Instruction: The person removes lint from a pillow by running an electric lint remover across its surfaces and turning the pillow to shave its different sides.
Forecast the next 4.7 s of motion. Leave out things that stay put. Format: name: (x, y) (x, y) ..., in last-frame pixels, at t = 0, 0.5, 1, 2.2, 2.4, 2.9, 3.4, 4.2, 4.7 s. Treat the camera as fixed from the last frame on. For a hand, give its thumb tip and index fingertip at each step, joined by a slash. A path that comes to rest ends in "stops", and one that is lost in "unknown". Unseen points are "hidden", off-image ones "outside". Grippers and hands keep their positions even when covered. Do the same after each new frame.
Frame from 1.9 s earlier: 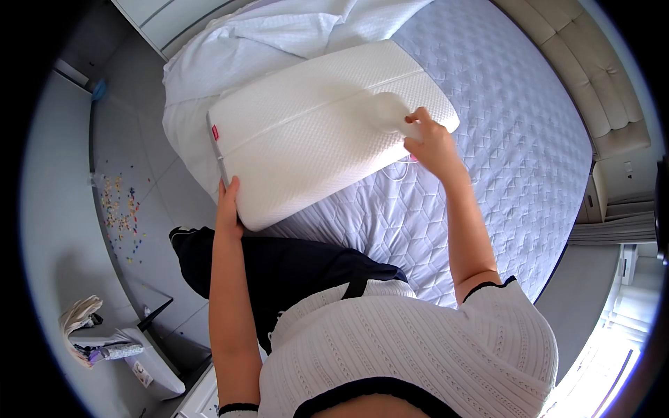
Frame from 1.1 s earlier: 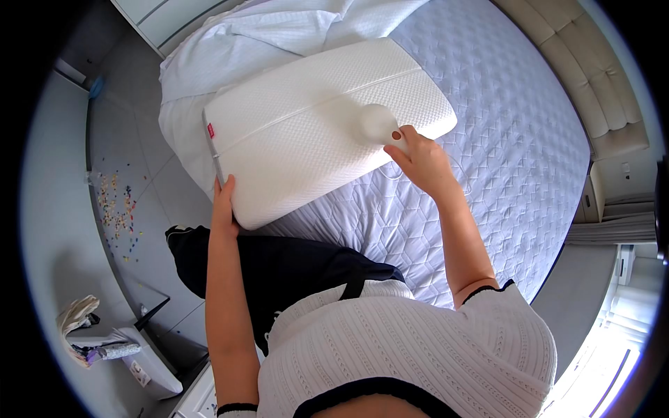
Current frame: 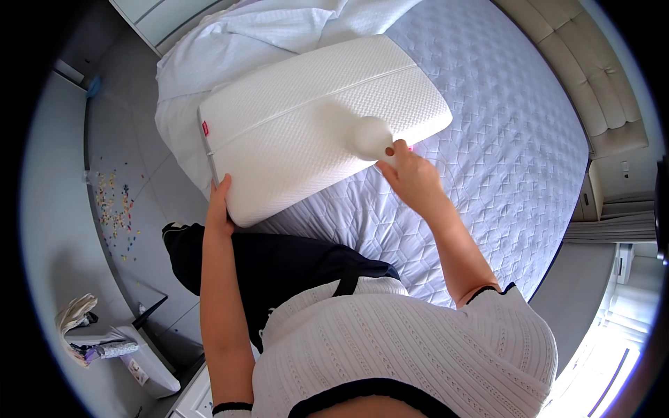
white electric lint remover: (375, 141) (394, 119) (373, 128) (322, 130) (303, 140) (400, 96) (285, 136) (314, 109) (358, 83)
left hand: (228, 174)/(230, 169) (224, 175)/(227, 168) (225, 174)/(222, 165) (229, 178)/(211, 155) (226, 173)/(211, 151) (222, 166)/(211, 161) stops
right hand: (379, 164)/(394, 152) (397, 142)/(409, 132) (377, 152)/(389, 139) (329, 154)/(344, 139) (315, 161)/(329, 145) (395, 114)/(411, 108) (297, 157)/(309, 139) (315, 133)/(329, 118) (362, 100)/(376, 91)

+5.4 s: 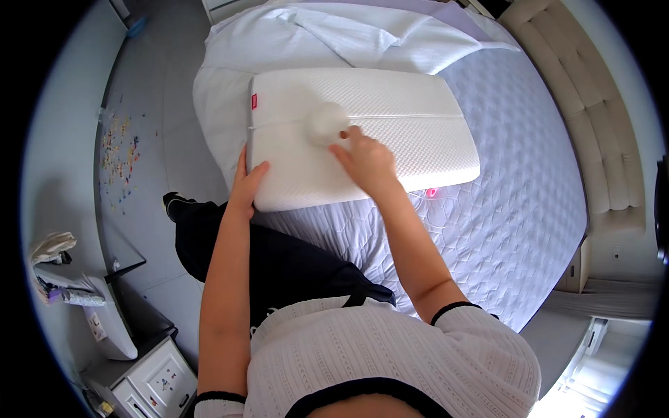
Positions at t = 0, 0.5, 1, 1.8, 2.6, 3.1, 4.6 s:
white electric lint remover: (331, 125) (404, 113) (400, 116) (457, 128) (383, 122) (381, 126) (325, 126)
left hand: (267, 162)/(251, 144) (267, 163)/(251, 147) (267, 166)/(252, 147) (260, 157)/(250, 148) (243, 153)/(263, 161) (244, 154)/(269, 161) (235, 153)/(257, 152)
right hand: (332, 149)/(349, 137) (402, 129)/(414, 124) (396, 134)/(411, 126) (451, 141)/(463, 136) (384, 143)/(398, 128) (379, 148)/(394, 136) (334, 148)/(345, 130)

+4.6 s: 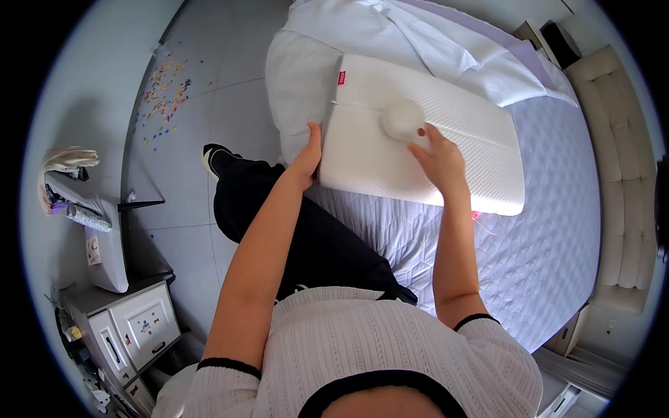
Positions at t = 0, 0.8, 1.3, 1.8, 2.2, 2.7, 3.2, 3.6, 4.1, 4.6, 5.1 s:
white electric lint remover: (408, 123) (334, 151) (361, 129) (342, 124) (339, 161) (440, 183) (353, 157) (351, 152) (377, 139) (352, 165) (357, 129)
left hand: (312, 119)/(328, 127) (283, 118)/(331, 126) (283, 118)/(327, 124) (287, 115)/(328, 126) (289, 115)/(330, 123) (297, 114)/(327, 127) (305, 116)/(331, 122) (304, 115)/(331, 123) (302, 115)/(328, 126) (305, 114)/(332, 123) (298, 114)/(328, 124)
right hand: (412, 147)/(424, 133) (351, 175)/(358, 148) (373, 153)/(380, 127) (356, 146)/(366, 120) (360, 186)/(360, 150) (444, 208)/(447, 177) (364, 179)/(379, 146) (366, 170)/(379, 138) (383, 166)/(394, 136) (369, 186)/(379, 154) (372, 152)/(385, 125)

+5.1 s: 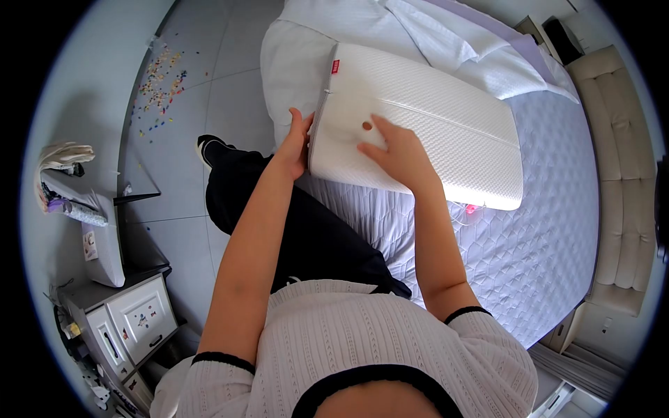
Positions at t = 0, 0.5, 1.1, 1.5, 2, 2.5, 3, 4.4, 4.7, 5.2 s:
white electric lint remover: (350, 119) (352, 97) (460, 138) (344, 142) (459, 159) (359, 173) (467, 180) (354, 154) (461, 149) (377, 129)
left hand: (290, 104)/(322, 115) (285, 104)/(320, 114) (293, 105)/(322, 113) (302, 109)/(329, 117) (323, 119)/(324, 116) (323, 137)/(320, 117) (323, 135)/(320, 118) (311, 115)/(320, 121) (314, 115)/(317, 119) (321, 117)/(317, 120)
right hand: (365, 143)/(379, 116) (359, 124)/(377, 102) (450, 160)/(462, 150) (359, 175)/(371, 144) (451, 187)/(463, 171) (375, 206)/(385, 172) (463, 209)/(470, 194) (368, 187)/(382, 157) (453, 175)/(465, 164) (383, 156)/(403, 133)

